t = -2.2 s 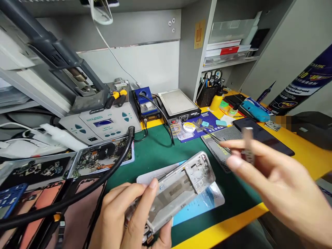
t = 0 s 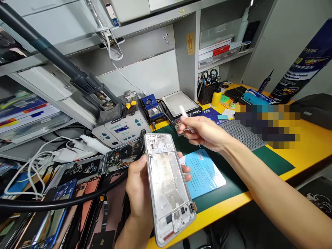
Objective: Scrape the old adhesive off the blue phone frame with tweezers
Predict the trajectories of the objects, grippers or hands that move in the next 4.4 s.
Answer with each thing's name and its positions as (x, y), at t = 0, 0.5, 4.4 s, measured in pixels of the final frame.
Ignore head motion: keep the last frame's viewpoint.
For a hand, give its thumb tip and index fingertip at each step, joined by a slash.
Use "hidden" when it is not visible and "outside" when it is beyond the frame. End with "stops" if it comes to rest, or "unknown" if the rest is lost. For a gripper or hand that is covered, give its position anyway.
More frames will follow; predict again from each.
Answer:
silver phone frame with screen: (169, 187) (161, 180) (162, 176)
metal tweezers: (184, 119) (201, 120) hidden
left hand: (148, 152)/(175, 150) (145, 152)/(180, 156) (142, 156)/(178, 154)
right hand: (179, 118)/(176, 127) (205, 101)/(195, 119) unknown

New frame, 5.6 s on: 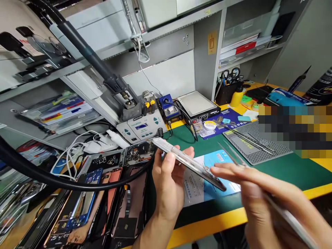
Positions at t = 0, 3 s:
silver phone frame with screen: (189, 163) (226, 177)
metal tweezers: (275, 206) (305, 183)
left hand: (170, 152)/(172, 146) (215, 190)/(228, 181)
right hand: (235, 186)/(228, 169) (260, 174)/(256, 178)

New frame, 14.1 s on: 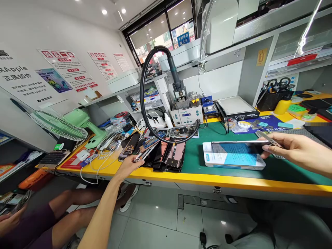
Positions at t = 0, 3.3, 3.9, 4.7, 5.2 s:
silver phone frame with screen: (240, 147) (253, 143) stops
metal tweezers: (269, 139) (298, 142) (293, 141) (292, 142) (290, 142)
cracked phone screen assembly: hidden (197, 151) (198, 152) (191, 144) (193, 144)
blue phone frame: (148, 145) (155, 143) stops
left hand: (143, 160)/(142, 158) (197, 170)/(187, 153) (197, 170)/(187, 153) (176, 152)/(197, 162) (181, 158)/(193, 157)
right hand: (261, 147)/(261, 151) (279, 145)/(283, 150) (275, 145)/(277, 148) stops

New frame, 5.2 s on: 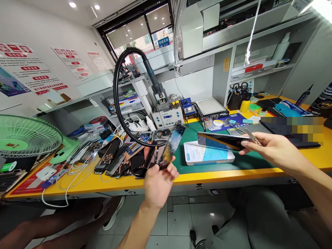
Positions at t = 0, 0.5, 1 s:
cracked phone screen assembly: (172, 146) (181, 153) (181, 152)
left hand: (160, 162)/(173, 159) (180, 176)/(165, 156) (179, 173)/(165, 159)

